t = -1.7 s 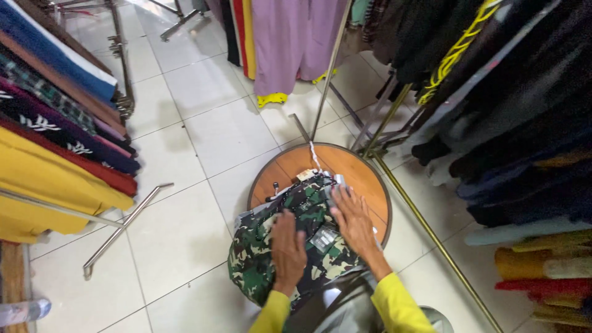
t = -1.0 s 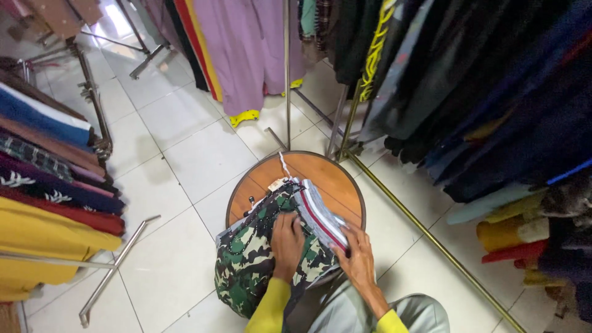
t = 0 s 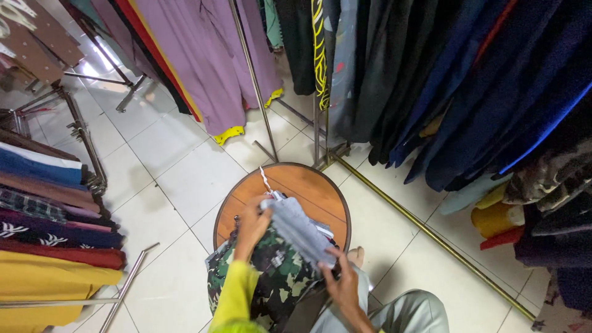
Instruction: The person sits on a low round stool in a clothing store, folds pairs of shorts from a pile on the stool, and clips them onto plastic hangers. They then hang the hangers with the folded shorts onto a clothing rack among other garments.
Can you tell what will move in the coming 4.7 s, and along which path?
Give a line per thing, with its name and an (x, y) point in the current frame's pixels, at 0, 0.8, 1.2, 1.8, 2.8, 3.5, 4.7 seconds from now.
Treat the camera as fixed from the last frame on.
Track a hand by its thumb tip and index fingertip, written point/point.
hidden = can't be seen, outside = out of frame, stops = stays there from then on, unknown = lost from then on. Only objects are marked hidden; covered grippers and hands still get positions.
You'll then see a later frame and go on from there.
camouflage shorts with grey waistband: (278, 259) (279, 257) (275, 260) (273, 264) (263, 275) (159, 308) (247, 262)
left hand: (268, 209)/(268, 199) (272, 219)/(289, 207) (275, 227)/(272, 216) (256, 234)/(268, 224) (239, 249)/(246, 236) (145, 287)/(153, 267) (264, 242)/(250, 228)
right hand: (320, 265)/(324, 253) (320, 279)/(316, 270) (325, 276)/(323, 264) (319, 273)/(326, 264) (309, 285)/(316, 283) (283, 301)/(285, 298) (272, 238)/(271, 212)

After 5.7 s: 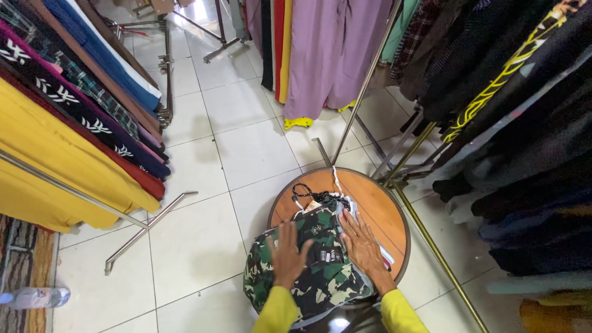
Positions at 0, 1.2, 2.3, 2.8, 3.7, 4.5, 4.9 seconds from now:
left hand: (311, 241)/(292, 221) (344, 268)/(332, 247) (315, 221)/(301, 210) (299, 74)/(299, 59) (327, 66)/(335, 62) (303, 22)/(293, 18) (325, 94)/(330, 87)
right hand: (343, 235)/(340, 216) (346, 264)/(345, 240) (326, 226)/(330, 205) outside outside outside outside

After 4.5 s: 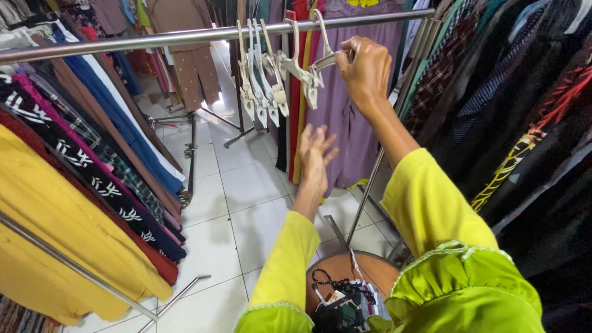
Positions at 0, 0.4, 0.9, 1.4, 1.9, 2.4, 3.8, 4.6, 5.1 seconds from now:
camouflage shorts with grey waistband: (344, 313) (344, 313) (344, 313) (344, 313) outside outside outside outside outside
white plastic clip hanger: (329, 59) (360, 63) (366, 306) outside outside outside outside outside outside
left hand: (319, 131)/(310, 124) (339, 184)/(342, 176) (338, 291)/(342, 283) (380, 317)/(384, 311) (380, 300)/(374, 284) (363, 311)/(370, 307) (367, 317)/(365, 309) (363, 322)/(361, 314) (358, 318)/(360, 312)
right hand: (341, 53)/(345, 45) (374, 71)/(374, 69) outside (396, 328)/(406, 303) outside/(427, 331) outside outside (389, 321)/(396, 323) (382, 319)/(385, 322)

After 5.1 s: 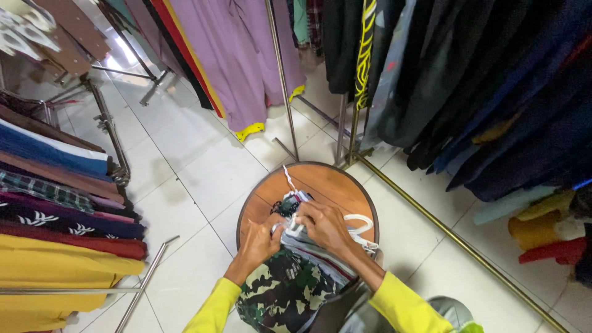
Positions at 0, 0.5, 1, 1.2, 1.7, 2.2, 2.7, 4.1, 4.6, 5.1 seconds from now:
white plastic clip hanger: (339, 236) (338, 237) (332, 223) (337, 225) (336, 228) (336, 232) (331, 233) stops
left hand: (282, 227)/(283, 221) (285, 222)/(287, 219) (291, 211)/(293, 205) (304, 210)/(305, 203) (338, 274)/(335, 264) (347, 288)/(340, 275) (339, 259)/(321, 263) (349, 283)/(343, 281) (349, 283)/(344, 284) (351, 285)/(344, 288)
right hand: (299, 220)/(303, 221) (300, 218)/(303, 215) (354, 226)/(353, 215) (361, 249)/(365, 241) (362, 248)/(358, 247) (358, 250)/(352, 254) (353, 256)/(349, 262) (354, 254)/(359, 256) stops

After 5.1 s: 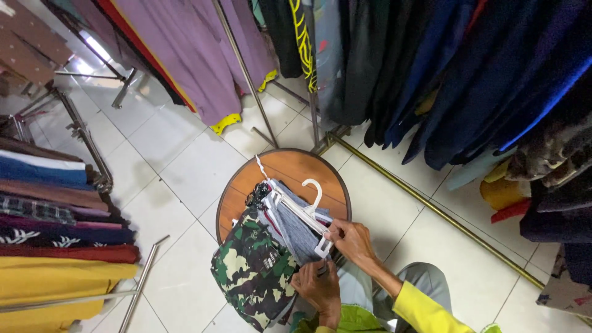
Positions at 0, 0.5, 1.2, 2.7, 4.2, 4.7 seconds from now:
white plastic clip hanger: (302, 215) (305, 217) (306, 218) (298, 216) (289, 226) (303, 219)
left hand: (329, 261)/(323, 266) (328, 265)/(324, 269) (304, 253)/(315, 242) (323, 262)/(317, 264) (318, 264)/(315, 272) (312, 257)/(309, 252)
right hand: (327, 234)/(335, 235) (327, 240)/(335, 241) (332, 244)/(338, 242) (323, 235)/(328, 233) (312, 256)/(316, 256) (323, 245)/(323, 243)

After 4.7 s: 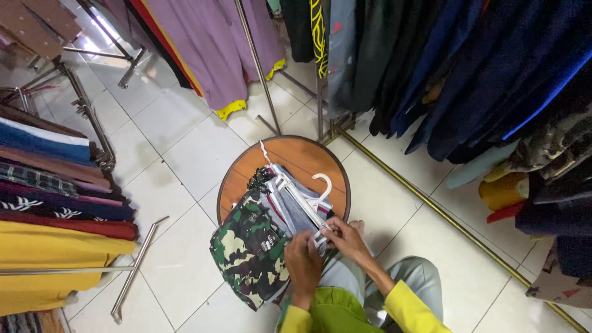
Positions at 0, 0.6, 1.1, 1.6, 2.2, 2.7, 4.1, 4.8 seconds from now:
white plastic clip hanger: (305, 203) (278, 222) (275, 225) (297, 211) (303, 209) (301, 209) (291, 212) (285, 212)
left hand: (312, 239)/(310, 235) (284, 234)/(275, 220) (278, 241)/(273, 225) (303, 227)/(297, 222) (305, 231)/(309, 225) (299, 233)/(303, 229) (302, 242)/(311, 233) (296, 246)/(305, 242)
right hand: (323, 230)/(323, 229) (313, 252)/(306, 241) (316, 261)/(307, 248) (316, 248)/(322, 241) (322, 241)/(329, 239) stops

